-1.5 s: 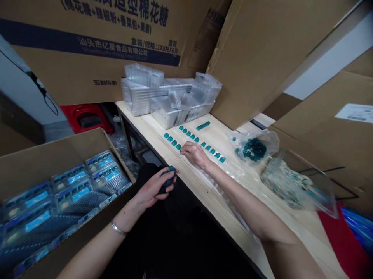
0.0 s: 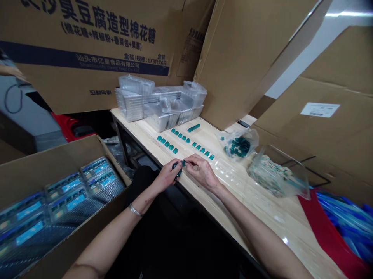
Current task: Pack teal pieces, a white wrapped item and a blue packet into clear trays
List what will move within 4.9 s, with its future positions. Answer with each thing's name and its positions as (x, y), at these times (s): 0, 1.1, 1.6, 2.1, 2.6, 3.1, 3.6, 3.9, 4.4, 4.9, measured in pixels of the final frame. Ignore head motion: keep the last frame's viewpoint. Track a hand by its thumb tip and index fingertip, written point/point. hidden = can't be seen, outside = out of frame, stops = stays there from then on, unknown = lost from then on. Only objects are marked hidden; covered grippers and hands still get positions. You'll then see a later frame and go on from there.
handful of teal pieces: (177, 169) (168, 172) (173, 170) (179, 166) (180, 167) (180, 166) (181, 167) (180, 167) (179, 173) (179, 173)
small teal piece: (184, 163) hidden hidden (183, 155) stops
small teal piece: hidden hidden hidden hidden (187, 162) (187, 161) (187, 163) (186, 164) (187, 170) (190, 171)
left hand: (184, 163)/(185, 164) (172, 162)/(178, 164) (176, 157)/(181, 160) (187, 162)/(186, 160) (188, 163)/(187, 163) (189, 164)/(188, 164) (189, 164)/(188, 163) (187, 166)/(188, 164) (190, 170)/(187, 172) (190, 172)/(185, 173)

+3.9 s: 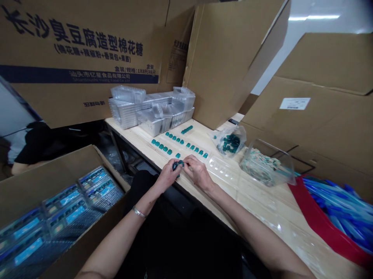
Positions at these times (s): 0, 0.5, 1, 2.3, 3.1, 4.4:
handful of teal pieces: (175, 167) (175, 172) (175, 172) (168, 170) (176, 171) (181, 167)
left hand: (182, 165)/(182, 163) (184, 168)/(182, 171) (184, 170)/(181, 172) (176, 163)/(176, 163) (180, 159)/(184, 162) (190, 165)/(188, 165)

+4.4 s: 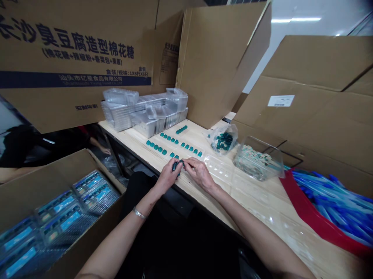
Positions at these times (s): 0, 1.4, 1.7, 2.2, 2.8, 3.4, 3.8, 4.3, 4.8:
handful of teal pieces: (175, 167) (170, 175) (167, 176) (167, 174) (170, 172) (171, 173) (174, 171) (175, 174) (175, 174)
left hand: (183, 164)/(182, 164) (179, 169)/(178, 172) (174, 169)/(174, 172) (174, 166)/(175, 167) (178, 168)/(177, 166) (176, 159)/(178, 166) (181, 163)/(180, 166) stops
right hand: (185, 163)/(179, 162) (186, 164)/(182, 161) (182, 161)/(179, 161) (182, 161)/(178, 163) (180, 162)/(178, 163) (177, 167)/(175, 164) (185, 163)/(184, 161) (186, 166)/(184, 162) (188, 162)/(185, 160)

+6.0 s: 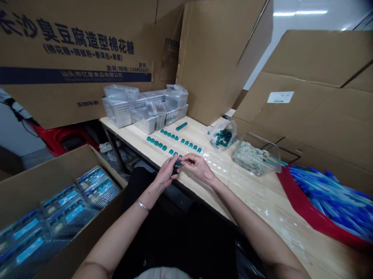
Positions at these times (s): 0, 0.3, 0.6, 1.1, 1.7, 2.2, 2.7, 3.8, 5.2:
handful of teal pieces: (176, 167) (176, 164) (179, 164) (177, 162) (181, 166) (180, 166) (179, 168) (162, 175) (179, 165)
small teal piece: (179, 163) (186, 160) (187, 160) (185, 159) (187, 160) (186, 162) (185, 159) stops
left hand: (178, 155)/(181, 160) (184, 159)/(184, 160) (187, 161)/(187, 162) (183, 159)/(184, 158) (187, 165)/(188, 163) (184, 165)/(185, 163) (183, 167)/(187, 163) (166, 163)/(170, 167) (188, 161)/(188, 163)
right hand: (182, 163)/(179, 162) (189, 159)/(187, 159) (190, 162)/(189, 159) (190, 166)/(189, 159) (189, 164)/(190, 162) (192, 165)/(189, 167) (188, 167)/(188, 166) (187, 175)/(181, 173) (194, 160)/(193, 159)

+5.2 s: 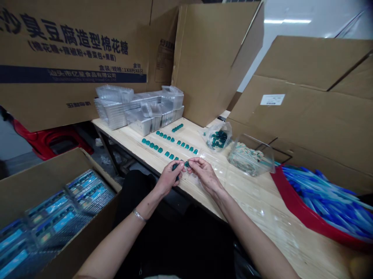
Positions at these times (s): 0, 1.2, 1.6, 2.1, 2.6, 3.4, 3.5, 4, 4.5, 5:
left hand: (184, 163)/(185, 165) (184, 166)/(185, 166) (184, 167)/(185, 164) (184, 169)/(186, 165) (184, 167)/(187, 163) (182, 169)/(185, 166) (183, 168)/(185, 165) (179, 172)/(184, 169) (177, 172)/(184, 170) (180, 171)/(183, 171)
right hand: (191, 162)/(189, 161) (188, 168)/(185, 164) (188, 167)/(183, 161) (187, 169)/(183, 162) (189, 171)/(186, 158) (187, 165)/(184, 167) (186, 165)/(184, 167) (191, 162)/(190, 160) (187, 167)/(183, 167) (188, 166)/(183, 163)

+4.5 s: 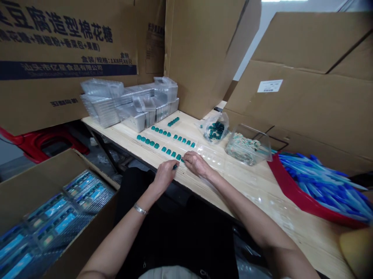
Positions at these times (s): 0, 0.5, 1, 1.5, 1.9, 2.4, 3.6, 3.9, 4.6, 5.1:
handful of teal pieces: (175, 166) (174, 166) (175, 168) (181, 167) (186, 164) (188, 166) (194, 169) (190, 167) stops
small teal piece: hidden hidden hidden (188, 161) (197, 160) (198, 162) (201, 166) (204, 162) (194, 169) hidden
left hand: (175, 168)/(182, 165) (178, 166)/(181, 165) (177, 151)/(185, 160) (184, 150)/(191, 157) (197, 163)/(196, 158) (196, 163)/(197, 160) (199, 170)/(203, 166) (196, 169)/(199, 167) (192, 179)/(196, 178) (193, 169)/(196, 162)
right hand: (185, 161)/(180, 162) (186, 160)/(181, 158) (180, 166)/(177, 162) (191, 162)/(187, 158) (200, 161)/(198, 158) (200, 165)/(196, 159) (204, 166)/(198, 164) (206, 164)/(202, 160) (194, 169)/(190, 170) (194, 168)/(190, 164)

